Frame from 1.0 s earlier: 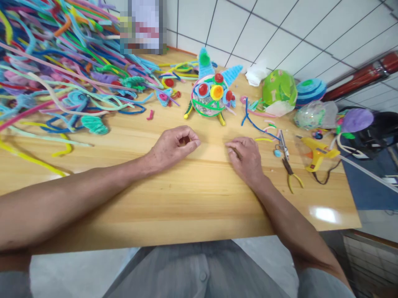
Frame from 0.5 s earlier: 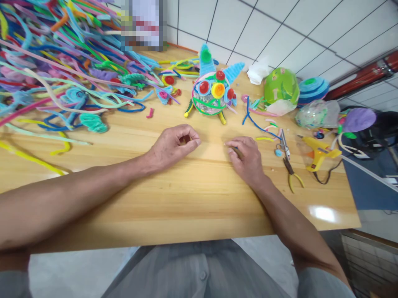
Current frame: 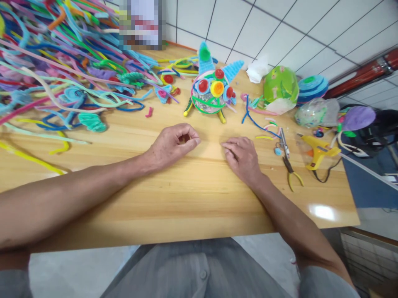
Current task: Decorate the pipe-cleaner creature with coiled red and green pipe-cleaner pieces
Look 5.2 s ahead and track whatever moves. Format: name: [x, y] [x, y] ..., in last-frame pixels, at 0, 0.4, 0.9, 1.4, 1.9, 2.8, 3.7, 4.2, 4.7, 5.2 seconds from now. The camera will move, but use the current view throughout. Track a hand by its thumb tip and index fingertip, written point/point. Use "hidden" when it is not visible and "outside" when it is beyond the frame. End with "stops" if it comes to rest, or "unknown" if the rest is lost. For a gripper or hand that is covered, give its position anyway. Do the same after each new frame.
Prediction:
right hand: [227, 149]/[219, 148] [228, 150]/[222, 145] [222, 154]/[216, 150] [226, 150]/[221, 146] [228, 147]/[223, 142] [224, 145]/[221, 145] [226, 141]/[225, 143] [224, 140]/[223, 143] [221, 139]/[220, 143] [273, 152]/[272, 151]

